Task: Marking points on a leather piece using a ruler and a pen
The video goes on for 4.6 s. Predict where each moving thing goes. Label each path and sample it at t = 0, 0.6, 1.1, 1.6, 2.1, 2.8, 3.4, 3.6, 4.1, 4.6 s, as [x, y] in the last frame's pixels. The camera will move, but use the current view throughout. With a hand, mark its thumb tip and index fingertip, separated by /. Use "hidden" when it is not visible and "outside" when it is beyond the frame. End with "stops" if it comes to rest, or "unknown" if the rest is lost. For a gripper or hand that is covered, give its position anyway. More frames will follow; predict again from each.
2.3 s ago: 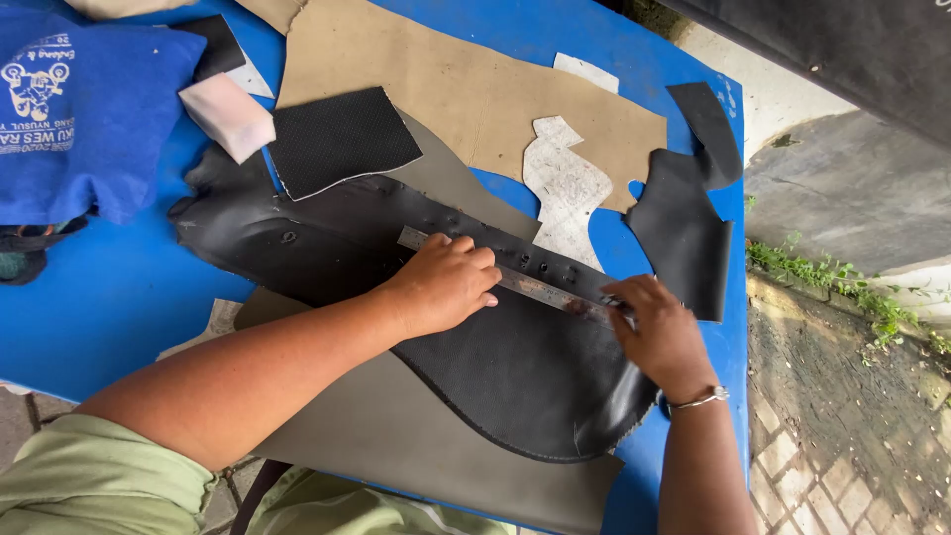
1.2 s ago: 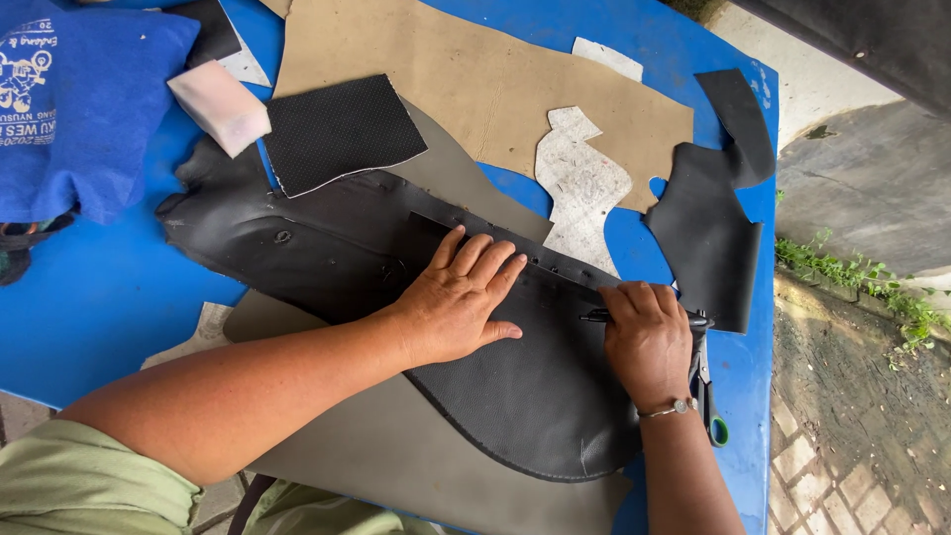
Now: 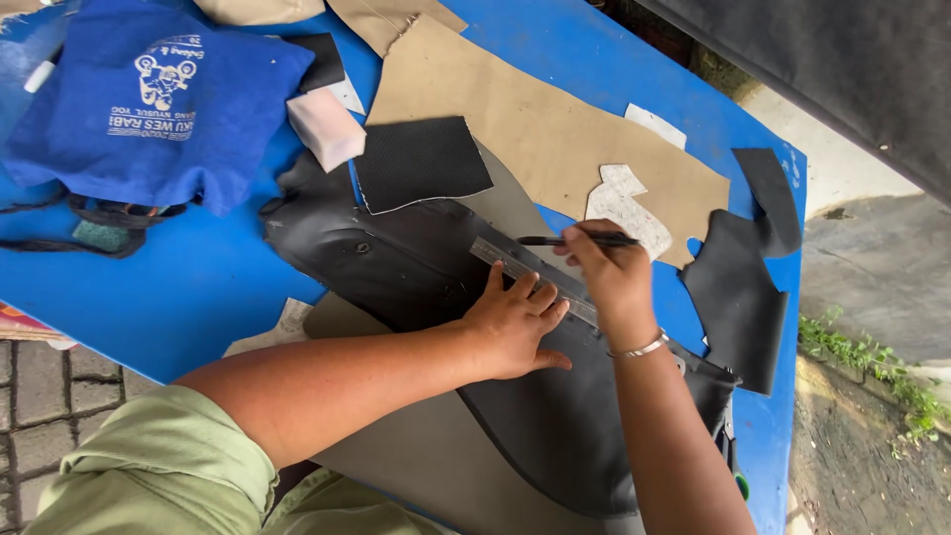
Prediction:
black pen: [578, 241] [579, 255] [723, 356] [543, 233] [693, 328] [573, 244] [694, 334] [734, 368] [693, 372] [684, 370]
left hand: [570, 365]/[563, 304] [565, 364]/[556, 300] [565, 364]/[554, 305] [563, 366]/[556, 302] [563, 362]/[553, 303] [563, 365]/[555, 304] [559, 363]/[551, 302] [557, 361]/[553, 303] [560, 348]/[554, 303] [561, 337]/[553, 299]
right hand: [569, 232]/[567, 231] [570, 246]/[568, 247] [720, 349]/[713, 350] [537, 227]/[536, 227] [685, 318]/[678, 326] [569, 238]/[568, 238] [688, 328]/[683, 329] [732, 360]/[724, 361] [651, 372]/[649, 342] [647, 368]/[641, 341]

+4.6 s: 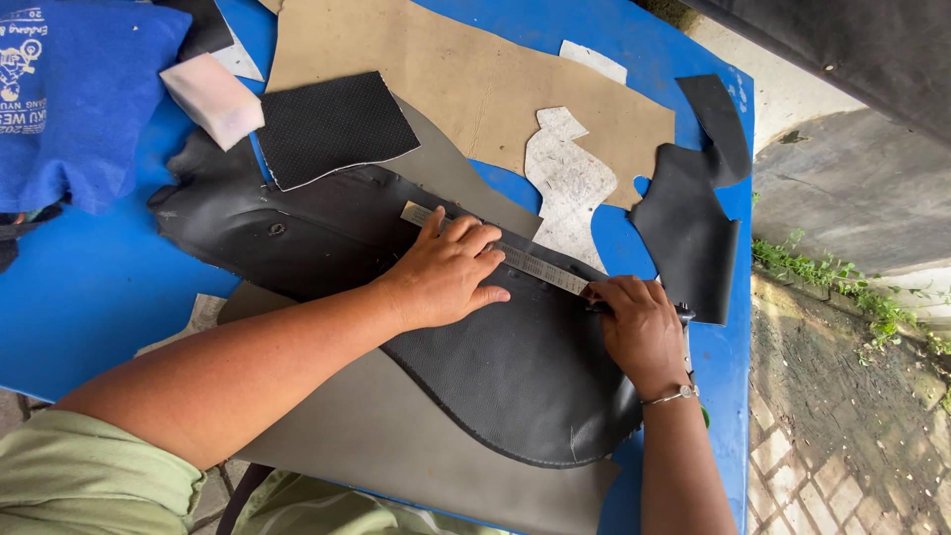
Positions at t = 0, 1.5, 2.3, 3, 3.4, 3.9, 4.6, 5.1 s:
metal ruler: [514, 257] [506, 275] [510, 270] [502, 269] [502, 267] [510, 275] stops
black pen: [639, 311] [633, 325] [635, 318] [483, 202] [484, 208] [671, 309] [463, 195] [621, 276]
left hand: [506, 294]/[497, 256] [496, 326]/[495, 278] [508, 331]/[504, 277] [503, 339]/[501, 277] stops
right hand: [603, 314]/[595, 288] [602, 329]/[598, 315] [597, 326]/[591, 303] [482, 191]/[471, 193] [479, 197]/[473, 200] [674, 301]/[663, 302] [462, 185]/[456, 184] [620, 268]/[612, 273]

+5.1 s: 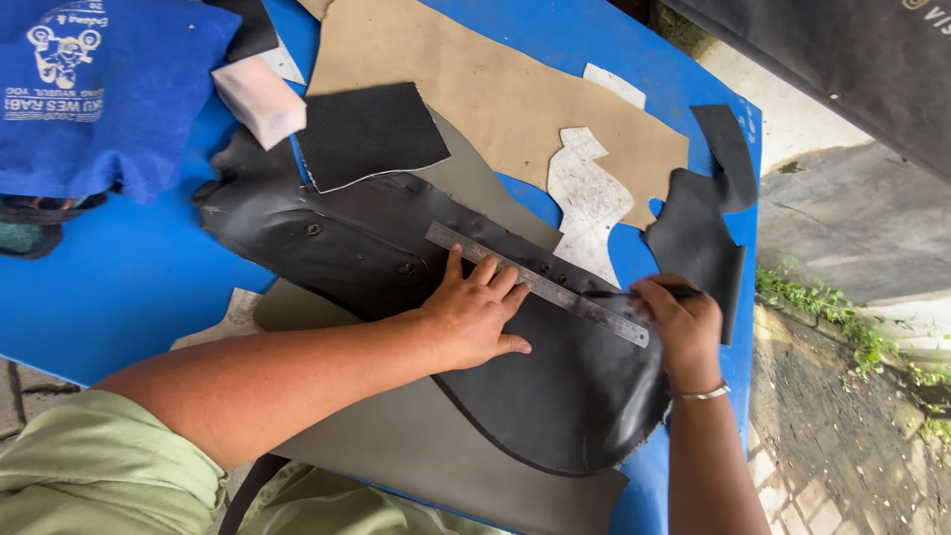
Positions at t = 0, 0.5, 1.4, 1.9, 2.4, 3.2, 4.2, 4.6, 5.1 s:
metal ruler: [536, 284] [541, 286] [544, 270] [544, 263] [544, 264] stops
black pen: [642, 293] [685, 312] [645, 322] [645, 308] [640, 303] [516, 196] [667, 289] [706, 313] [510, 199]
left hand: [529, 348]/[523, 286] [531, 342]/[525, 287] [536, 333]/[537, 263] [544, 330]/[538, 261] [542, 325]/[536, 260] [542, 326]/[535, 268] [530, 323]/[530, 267] stops
right hand: [642, 285]/[633, 289] [670, 308]/[660, 300] [606, 308]/[598, 294] [609, 289]/[605, 285] [600, 285]/[600, 280] [520, 186]/[513, 185] [674, 278]/[665, 284] [713, 304]/[701, 306] [514, 187]/[511, 187]

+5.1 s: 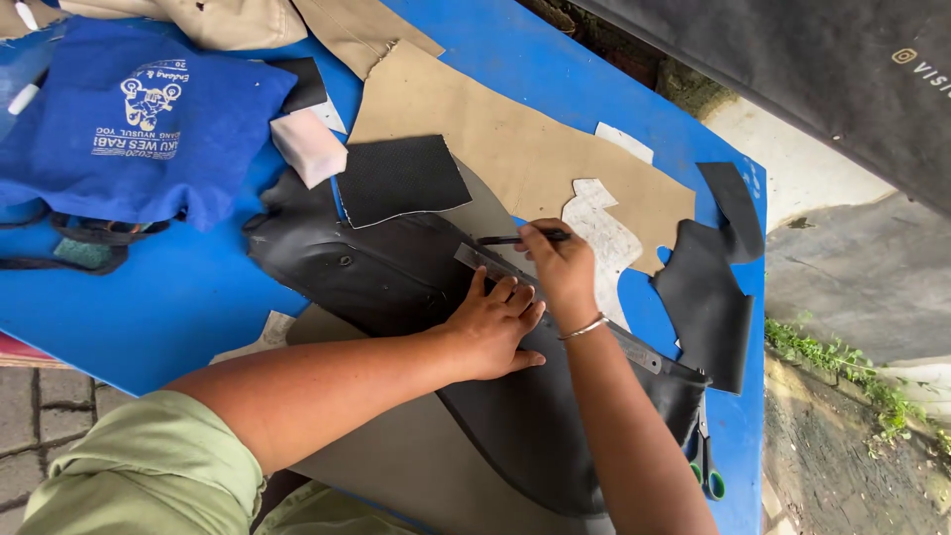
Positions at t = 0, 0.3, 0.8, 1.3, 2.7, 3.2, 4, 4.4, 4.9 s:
black pen: [523, 239] [539, 250] [680, 340] [673, 343] [636, 314] [697, 351] [534, 256] [527, 253] [701, 368]
right hand: [527, 229]/[524, 229] [539, 242]/[537, 241] [685, 331]/[677, 334] [661, 341]/[659, 345] [625, 308]/[619, 307] [688, 348]/[679, 347] [520, 255]/[516, 249] [511, 255]/[513, 250] [693, 363]/[687, 362]

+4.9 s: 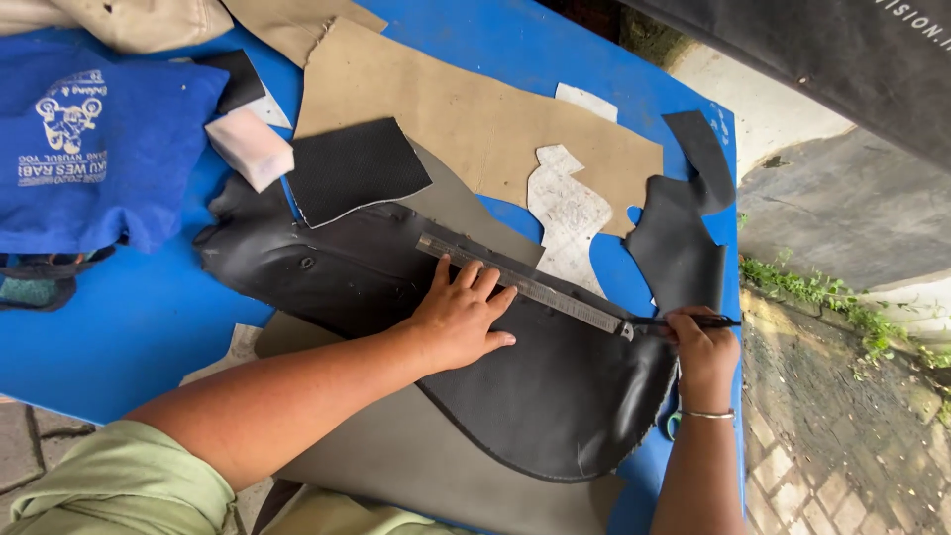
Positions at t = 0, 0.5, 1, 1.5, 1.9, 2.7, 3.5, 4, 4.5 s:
black pen: [682, 322] [529, 238] [499, 234] [676, 312] [658, 300] [505, 244] [666, 305] [532, 288] [500, 246]
left hand: [513, 339]/[511, 291] [514, 341]/[511, 295] [509, 342]/[508, 295] [518, 343]/[508, 296] [519, 351]/[507, 302] [514, 360]/[509, 303] [515, 359]/[509, 302] [514, 374]/[508, 316] [517, 374]/[511, 312]
right hand: [675, 319]/[668, 318] [513, 239]/[513, 233] [481, 235]/[483, 229] [664, 306]/[663, 316] [640, 295]/[643, 293] [496, 239]/[493, 234] [666, 307]/[662, 302] [539, 291]/[536, 276] [509, 249]/[498, 237]

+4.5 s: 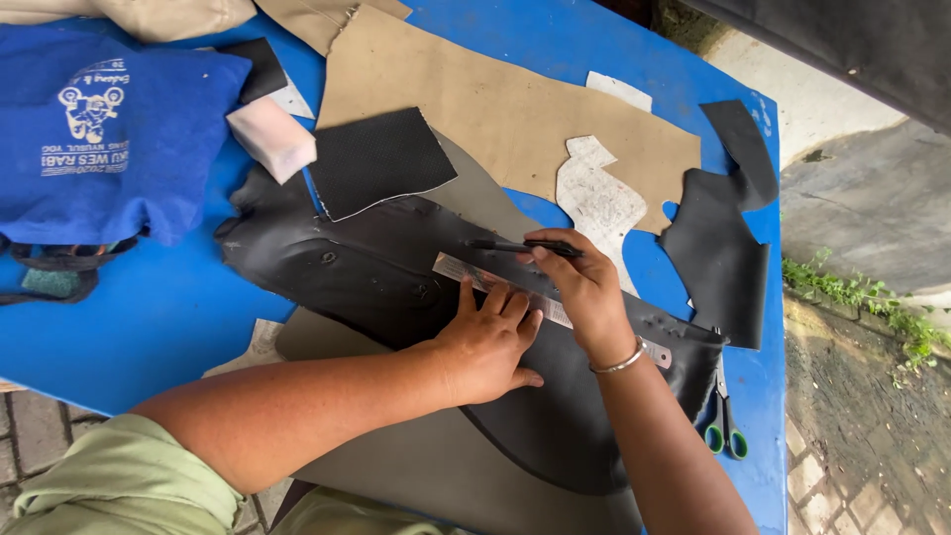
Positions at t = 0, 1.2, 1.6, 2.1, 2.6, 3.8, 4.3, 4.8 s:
black pen: [526, 247] [704, 329] [578, 290] [551, 286] [503, 253] [607, 306] [565, 296] [687, 336]
left hand: [541, 382]/[534, 316] [534, 383]/[533, 308] [536, 395]/[533, 323] [535, 393]/[535, 321] [534, 394]/[534, 324] [537, 398]/[536, 323] [530, 405]/[531, 329] [539, 393]/[533, 321]
right hand: [535, 250]/[524, 236] [726, 323]/[707, 323] [589, 298]/[584, 283] [562, 290]/[556, 276] [509, 256]/[500, 243] [622, 313]/[611, 296] [576, 299]/[564, 287] [707, 331]/[699, 333]

